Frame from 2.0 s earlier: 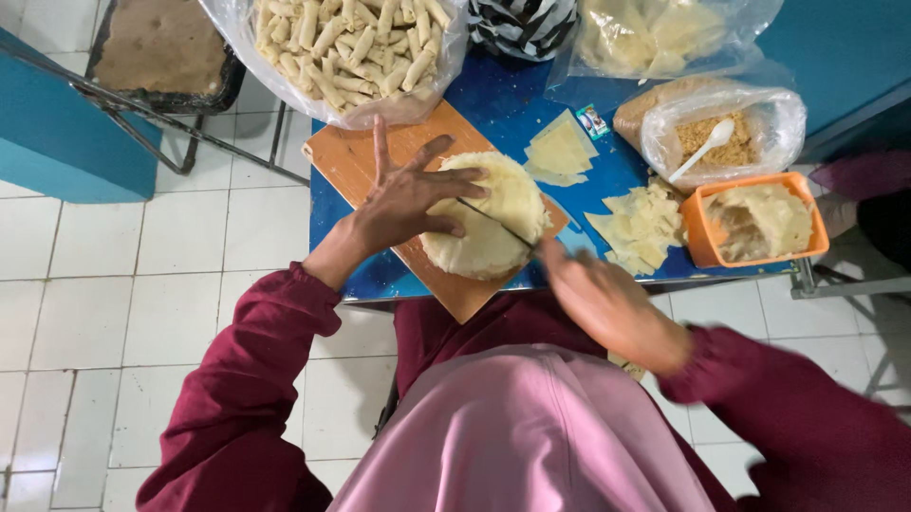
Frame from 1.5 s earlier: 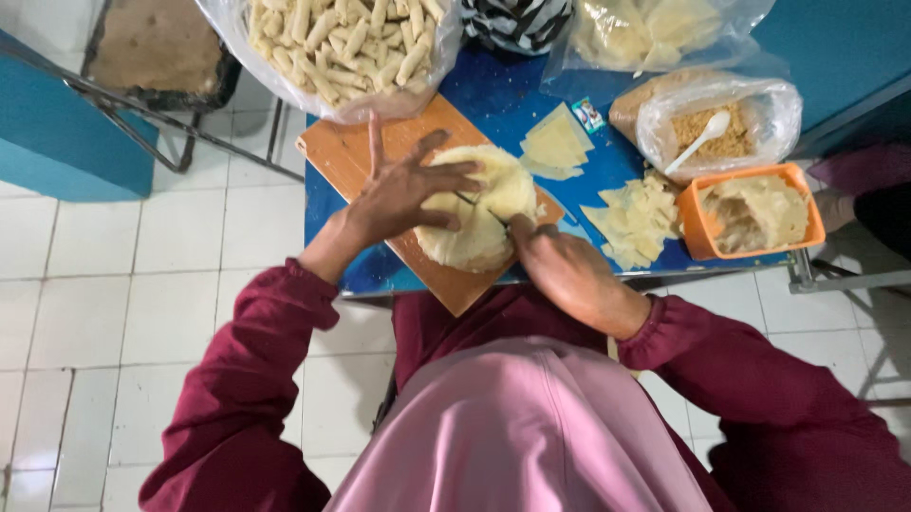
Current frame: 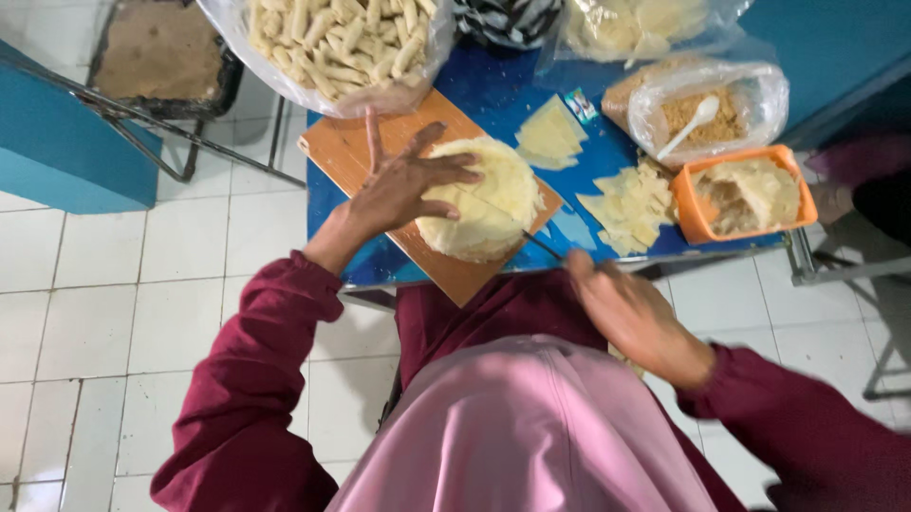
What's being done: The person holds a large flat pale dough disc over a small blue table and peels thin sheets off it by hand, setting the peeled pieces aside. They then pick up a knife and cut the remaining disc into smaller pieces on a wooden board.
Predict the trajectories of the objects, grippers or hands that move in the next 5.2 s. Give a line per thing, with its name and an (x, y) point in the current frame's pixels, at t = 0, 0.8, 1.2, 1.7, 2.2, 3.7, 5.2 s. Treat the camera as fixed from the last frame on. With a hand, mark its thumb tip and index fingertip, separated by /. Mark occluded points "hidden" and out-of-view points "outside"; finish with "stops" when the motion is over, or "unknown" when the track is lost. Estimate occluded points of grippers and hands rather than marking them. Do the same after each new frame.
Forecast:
long kitchen knife: (547, 250) (586, 281) (579, 242) (559, 238) (567, 247) (537, 159) (509, 122)
left hand: (458, 220)/(479, 176) (453, 217)/(476, 174) (468, 220)/(486, 168) (468, 228)/(490, 152) (466, 230)/(496, 187) (467, 184)/(486, 143) (450, 178)/(445, 152)
right hand: (585, 282)/(592, 274) (642, 318)/(641, 303) (629, 296)/(646, 275) (606, 279)/(615, 253) (625, 292)/(608, 256) (511, 247)/(531, 183) (524, 164)/(511, 132)

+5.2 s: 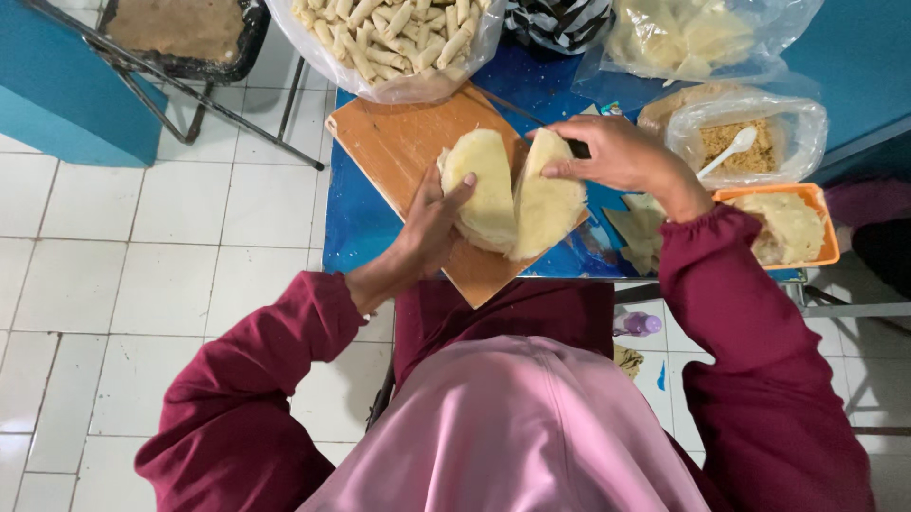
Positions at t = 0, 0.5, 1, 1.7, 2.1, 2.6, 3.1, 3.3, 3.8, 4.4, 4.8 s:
round stack of pale dough sheets: (512, 195) (506, 191) (511, 210) (519, 208) (515, 202) (512, 201) (505, 210) (497, 213) stops
long kitchen knife: (538, 125) (607, 167) (557, 266) (537, 275) (529, 253) (543, 271) (544, 278) (543, 279) (518, 284) (509, 257) (510, 259)
left hand: (473, 176)/(470, 148) (464, 175)/(466, 150) (473, 217)/(452, 188) (505, 256)/(553, 217) (500, 260)/(550, 214) (495, 189)/(486, 125) (469, 213)/(474, 172) (466, 215)/(466, 175) (464, 228)/(463, 156) (478, 270)/(528, 241) (482, 270)/(529, 237)
right hand: (549, 170)/(538, 135) (572, 237)/(573, 194) (573, 317)/(575, 289) (545, 326)/(546, 333) (527, 291)/(543, 299) (553, 330)/(570, 331) (559, 337)/(576, 334) (556, 332)/(566, 324) (532, 343)/(554, 345) (520, 310)/(535, 305) (515, 301)/(530, 295)

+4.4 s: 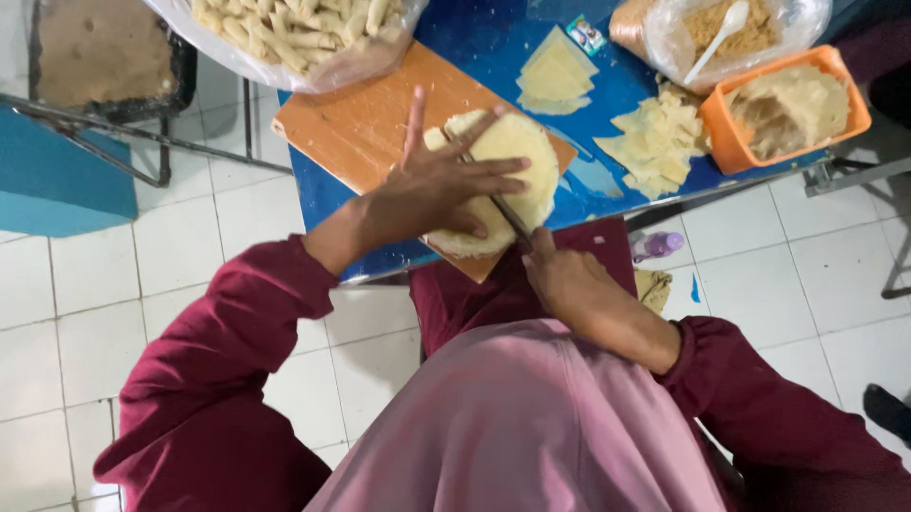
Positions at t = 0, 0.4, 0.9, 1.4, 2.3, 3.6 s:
left hand: (481, 239)/(524, 195) (484, 238)/(525, 191) (470, 232)/(515, 184) (475, 229)/(520, 182) (447, 183)/(412, 150) (436, 218)/(409, 163)

